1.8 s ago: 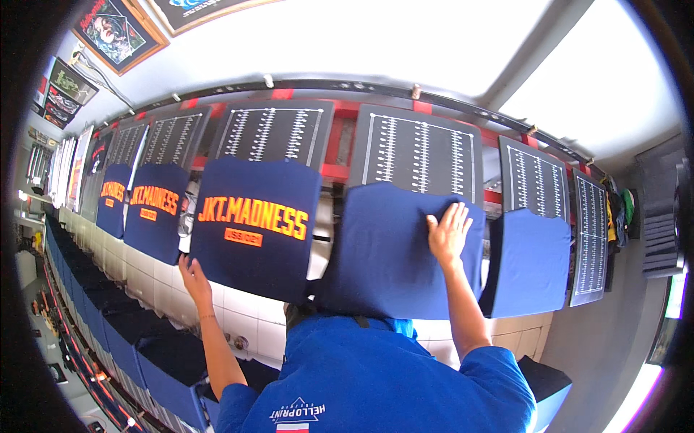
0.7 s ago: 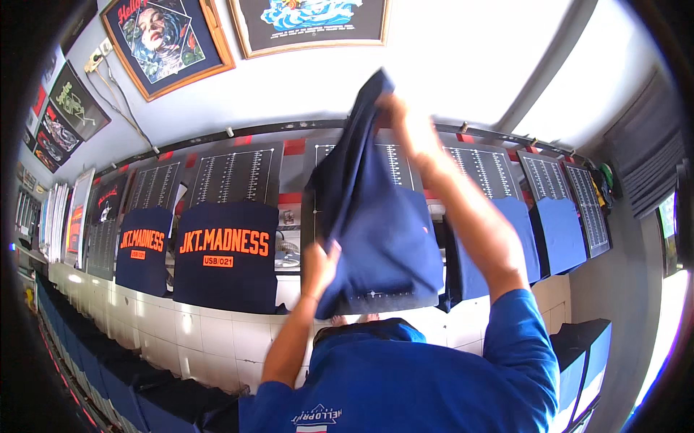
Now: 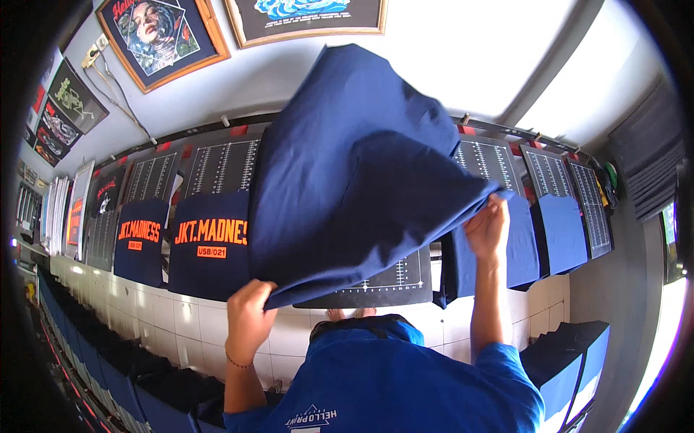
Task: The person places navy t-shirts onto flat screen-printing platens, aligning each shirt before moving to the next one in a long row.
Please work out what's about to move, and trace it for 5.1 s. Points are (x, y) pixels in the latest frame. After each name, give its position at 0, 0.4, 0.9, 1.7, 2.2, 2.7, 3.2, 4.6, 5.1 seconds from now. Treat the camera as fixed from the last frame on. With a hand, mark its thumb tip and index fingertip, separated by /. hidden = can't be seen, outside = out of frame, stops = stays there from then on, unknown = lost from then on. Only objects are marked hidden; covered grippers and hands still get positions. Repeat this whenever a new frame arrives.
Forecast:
navy t-shirt with orange print: (352, 184) (368, 238) (360, 259) (371, 258) (359, 256) (363, 251) (362, 245) (357, 250) (340, 250)
left hand: (274, 301)/(274, 290) (295, 289)/(282, 274) (266, 329)/(265, 335) (327, 244)/(311, 237) (283, 222)/(276, 217) (323, 208)/(317, 206) (327, 198)/(321, 195) (278, 299)/(286, 297) (185, 298)/(190, 299)
right hand: (493, 195)/(480, 186) (457, 258)/(443, 263) (446, 300)/(442, 297) (429, 237)/(438, 230) (401, 211)/(405, 205) (402, 203)/(406, 202) (399, 192)/(405, 193) (407, 231)/(429, 213) (409, 206)/(429, 194)

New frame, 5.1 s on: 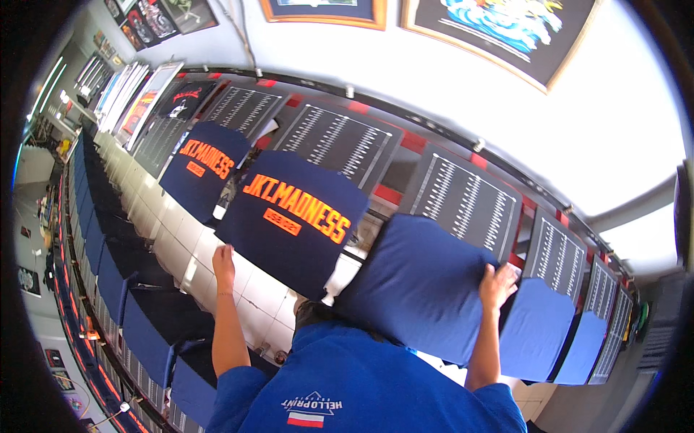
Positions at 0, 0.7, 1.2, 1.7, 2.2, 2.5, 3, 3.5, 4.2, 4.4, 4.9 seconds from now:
navy t-shirt with orange print: (291, 222) (291, 222) (322, 144) (286, 215) (313, 216) (311, 224) (294, 225) (294, 223) (291, 217) (285, 218) (285, 218)
left hand: (228, 246)/(232, 249) (201, 246)/(213, 261) (272, 205)/(266, 209) (173, 216)/(176, 206) (234, 216)/(243, 220) (218, 232)/(218, 242) (267, 174)/(266, 164) (289, 163)/(289, 159) (277, 186)/(283, 167) (244, 161)/(238, 147) (191, 204)/(187, 195)
right hand: (489, 268)/(509, 265) (203, 265)/(207, 263) (292, 25)/(303, 21) (394, 289)/(408, 284) (346, 292)/(349, 292) (337, 307)/(342, 307) (345, 217)/(361, 212) (357, 193)/(363, 195) (332, 219)/(350, 200) (358, 206)/(386, 199) (333, 199)/(358, 188)

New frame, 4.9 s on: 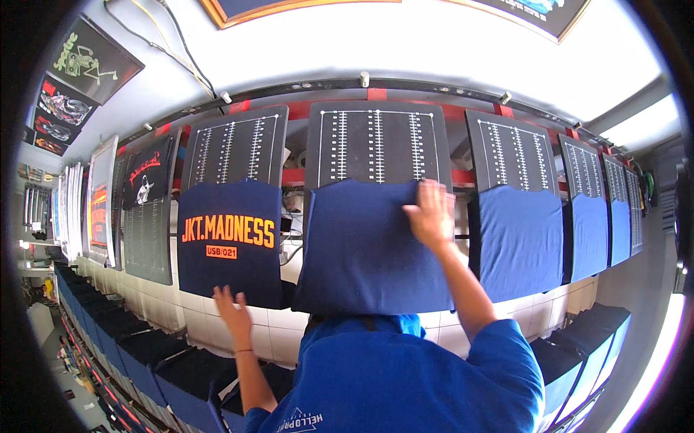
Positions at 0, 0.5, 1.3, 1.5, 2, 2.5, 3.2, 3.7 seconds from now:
navy t-shirt with orange print: (229, 244) (248, 240) (152, 132) (140, 238) (228, 237) (241, 242) (231, 250) (239, 251)
left hand: (239, 295)/(225, 287) (185, 263)/(195, 260) (126, 217)/(123, 206) (105, 272)/(100, 265) (191, 298)/(191, 277) (187, 289)/(189, 292) (189, 273)/(184, 269) (210, 205)/(203, 202)
right hand: (407, 207)/(426, 184) (277, 265)/(285, 253) (70, 107)/(76, 104) (169, 292)/(160, 220) (307, 285)/(305, 282) (312, 304)/(320, 298) (286, 278)/(303, 273) (262, 205)/(277, 200)

